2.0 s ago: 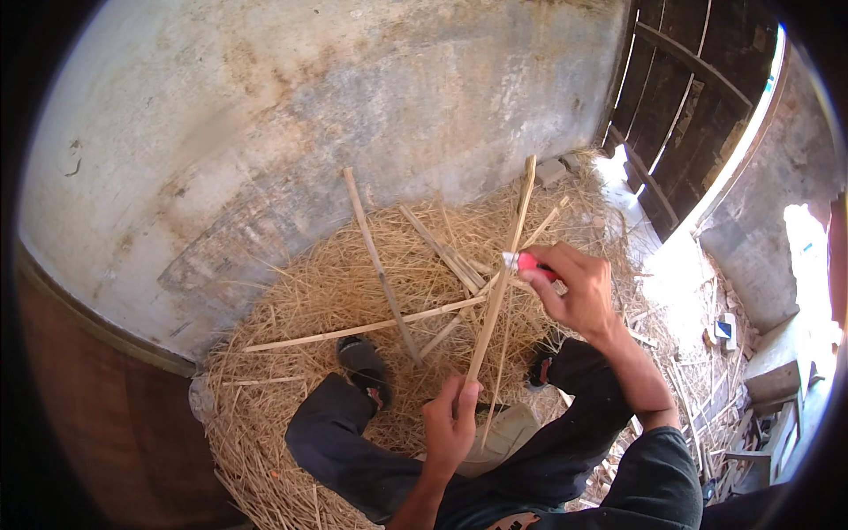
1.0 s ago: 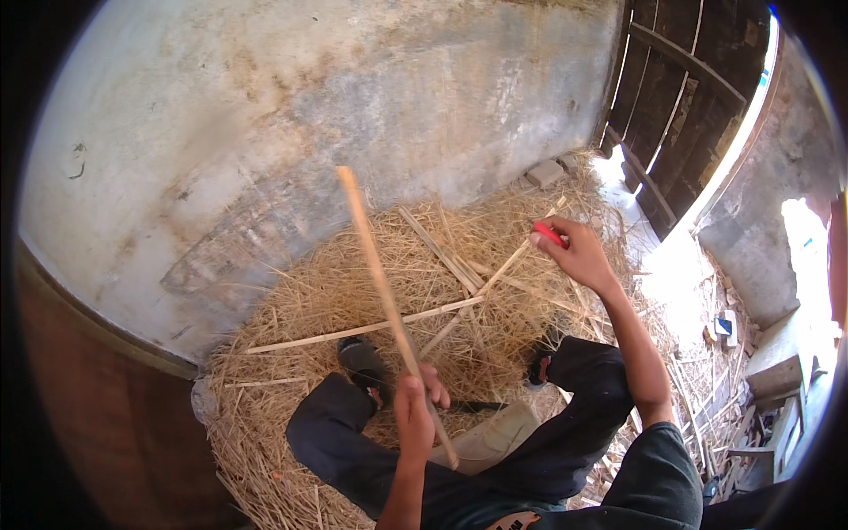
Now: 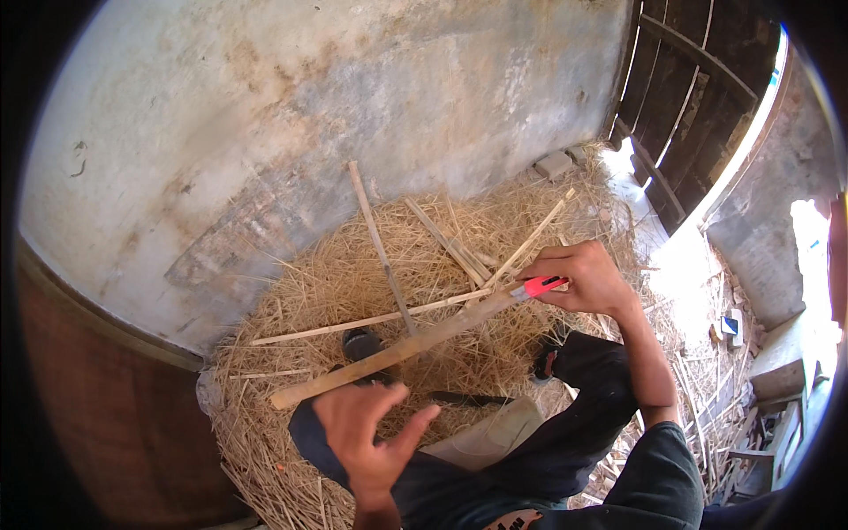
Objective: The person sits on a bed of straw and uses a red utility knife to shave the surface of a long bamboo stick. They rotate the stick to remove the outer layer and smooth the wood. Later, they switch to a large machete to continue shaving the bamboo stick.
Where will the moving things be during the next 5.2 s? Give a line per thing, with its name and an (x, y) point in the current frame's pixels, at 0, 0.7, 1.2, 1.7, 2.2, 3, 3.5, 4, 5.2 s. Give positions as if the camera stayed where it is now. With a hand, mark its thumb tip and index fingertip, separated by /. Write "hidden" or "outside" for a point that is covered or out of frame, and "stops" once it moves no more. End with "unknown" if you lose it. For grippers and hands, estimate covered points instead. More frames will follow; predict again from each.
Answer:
long split bamboo stick: (424, 341) (483, 260) (490, 255) (493, 263) (493, 290) (501, 315) (504, 314) (501, 317) (451, 331)
red utility knife: (543, 285) (471, 337) (459, 334) (473, 328) (513, 270) (547, 218) (553, 219) (559, 219) (530, 217)
left hand: (434, 418)/(399, 384) (444, 383)/(447, 387) (458, 377)/(457, 384) (460, 383)/(458, 392) (459, 402)/(458, 409) (457, 426)/(458, 431) (455, 427)/(464, 431) (458, 422)/(459, 430) (422, 398)/(443, 422)
right hand: (541, 296)/(527, 279) (493, 341)/(499, 311) (488, 350)/(491, 317) (495, 338)/(497, 311) (519, 276)/(522, 259) (543, 222)/(553, 209) (549, 221)/(558, 208) (551, 219)/(560, 207) (526, 213)/(529, 223)

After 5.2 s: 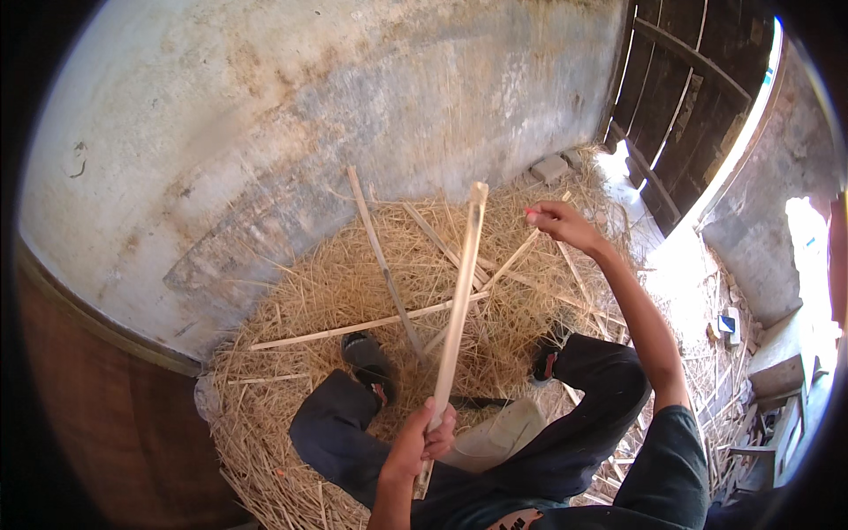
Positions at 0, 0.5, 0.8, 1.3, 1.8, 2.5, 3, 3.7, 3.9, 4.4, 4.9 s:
long split bamboo stick: (454, 331) (360, 318) (366, 316) (390, 307) (395, 306) (393, 306) (399, 309) (392, 311) (391, 311) (399, 310) (426, 309)
red utility knife: (534, 217) (484, 344) (497, 351) stops
large black machete knife: (481, 403) (481, 403) (481, 403) (456, 394) (439, 386) (443, 272) (490, 223) (490, 293) (482, 278) (520, 221) (487, 263)
left hand: (427, 398)/(447, 422) (353, 389)/(380, 415) (356, 375)/(379, 401) (373, 374)/(396, 402) (375, 381)/(403, 409) (376, 384)/(408, 409) (382, 387)/(414, 411) (379, 381)/(409, 403) (379, 379)/(409, 401) (388, 377)/(413, 396) (410, 378)/(427, 398)
right hand: (528, 215)/(530, 225) (483, 351)/(484, 339) (481, 397)/(477, 383) (490, 410)/(484, 401) (470, 397)/(475, 400) (470, 278)/(478, 270) (512, 260)/(500, 247) (505, 302)/(504, 299) (501, 294)/(498, 298) (519, 251)/(518, 256) (520, 281)/(522, 270)

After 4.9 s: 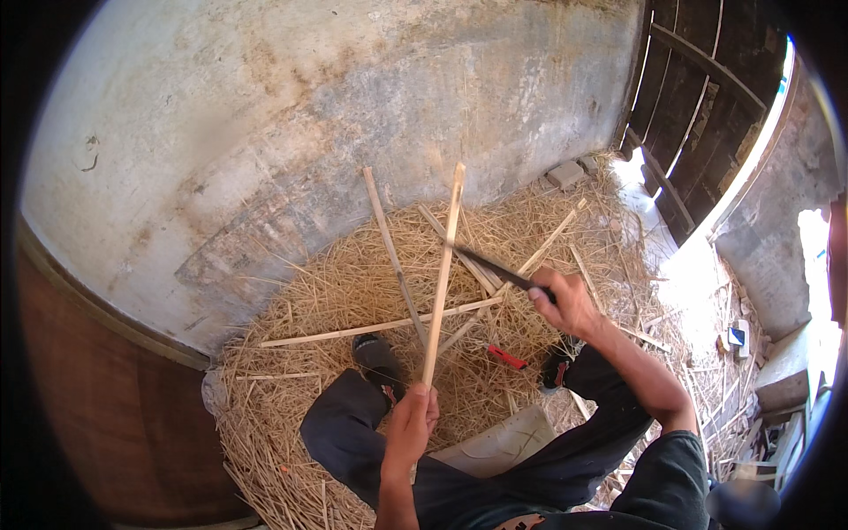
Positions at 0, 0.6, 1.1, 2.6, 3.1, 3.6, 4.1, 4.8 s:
long split bamboo stick: (437, 315) (466, 325) (473, 336) (500, 352) (489, 305) (485, 327) (462, 329) (433, 325)
large black machete knife: (501, 272) (490, 270) (484, 288) (562, 218) (576, 182) (496, 256) (472, 272) (423, 294)
left hand: (419, 384)/(435, 404) (438, 401)/(442, 421) (447, 405)/(453, 419) (456, 409)/(489, 417) (467, 367)/(469, 392) (466, 384)/(465, 401) (443, 388)/(445, 408) (418, 375)/(423, 392)
right hand: (532, 290)/(534, 279) (535, 281)/(531, 257) (518, 304)/(524, 277) (534, 260)/(515, 267) (569, 242)/(571, 237) (541, 293)/(548, 270) (516, 300)/(526, 283) (482, 314)/(496, 288)

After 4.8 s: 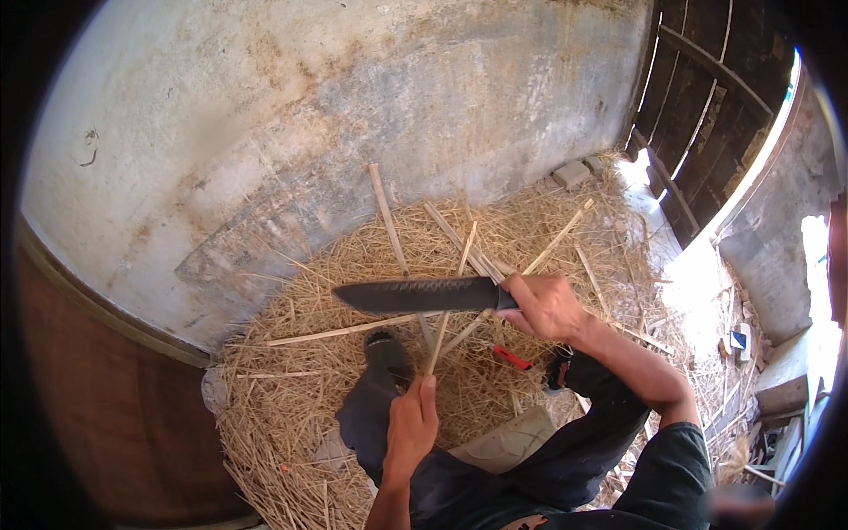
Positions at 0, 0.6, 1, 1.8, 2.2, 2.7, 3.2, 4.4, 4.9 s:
long split bamboo stick: (443, 326) (438, 327) (439, 337) (418, 315) (424, 381) (383, 314) (404, 304) (409, 327) (449, 336)
large black machete knife: (435, 295) (488, 214) (431, 317) (526, 214) (534, 243) (496, 250) (490, 322) (565, 175) (428, 314)
left hand: (427, 378)/(432, 394) (423, 383)/(424, 397) (428, 383)/(431, 395) (411, 379)/(403, 361) (419, 391)/(419, 375) (399, 314)/(402, 310) (391, 317)/(372, 324) (386, 408)/(392, 431) (423, 391)/(438, 427)
right hand: (495, 317)/(508, 290) (519, 251)/(533, 256) (492, 328)/(504, 309) (546, 249)/(552, 264) (549, 268)/(552, 283) (505, 269)/(509, 283) (482, 328)/(488, 325) (568, 179)/(566, 192) (496, 331)/(508, 309)

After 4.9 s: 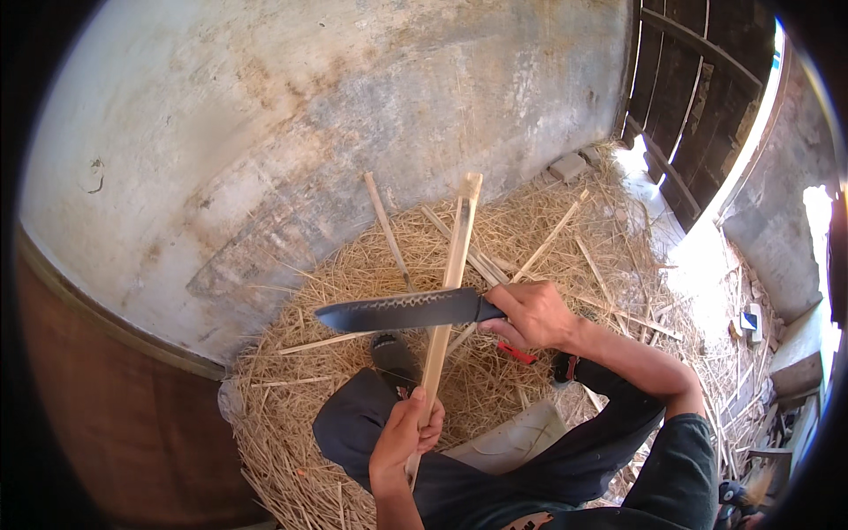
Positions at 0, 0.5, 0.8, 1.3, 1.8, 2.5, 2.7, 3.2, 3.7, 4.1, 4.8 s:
long split bamboo stick: (441, 331) (447, 331) (454, 340) (447, 325) (456, 331) (457, 337) (457, 344) (447, 340) (453, 324) (440, 330) (359, 339)
large black machete knife: (417, 310) (427, 302) (431, 303) (453, 244) (437, 276) (441, 280) (467, 225) (558, 178) (467, 254) (492, 200) (522, 175)
left hand: (418, 385)/(435, 420) (421, 384)/(434, 420) (421, 394)/(433, 435) (432, 399)/(439, 414) (441, 402)/(443, 421) (436, 408)/(440, 437) (436, 415)/(439, 442) (432, 406)/(437, 431) (438, 394)/(443, 420) (432, 403)/(437, 431) (372, 412)/(393, 435)
right hand: (485, 323)/(495, 301) (494, 313)/(507, 290) (502, 313)/(516, 288) (515, 276)/(527, 260) (502, 297)/(518, 277) (513, 287)/(526, 273) (521, 262)/(536, 262) (575, 207)/(573, 223) (516, 277)/(532, 267) (527, 246)/(543, 253) (553, 221)/(554, 243)

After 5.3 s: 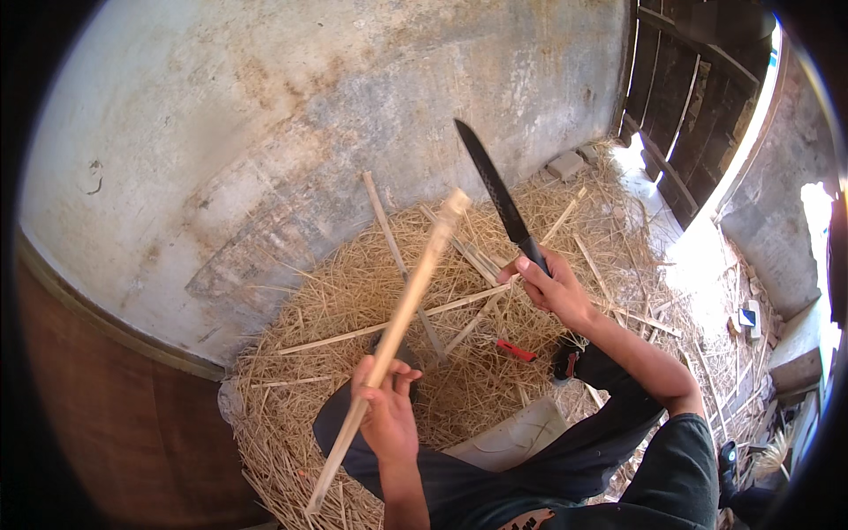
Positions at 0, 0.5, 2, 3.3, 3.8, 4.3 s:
long split bamboo stick: (388, 347) (465, 359) (426, 327) (436, 332) (437, 330) (455, 312)
large black machete knife: (504, 201) (563, 180) (521, 172) (458, 283) (502, 169) (424, 337)
left hand: (362, 395)/(369, 352) (495, 414)/(504, 380) (407, 395)/(428, 426) (424, 395)/(439, 418) (429, 410)/(434, 426) (433, 400)/(438, 432)
right hand: (518, 260)/(517, 273) (528, 251)/(554, 252) (559, 232)/(566, 243) (525, 302)/(540, 285) (541, 222)/(553, 231) (512, 347)/(524, 318)

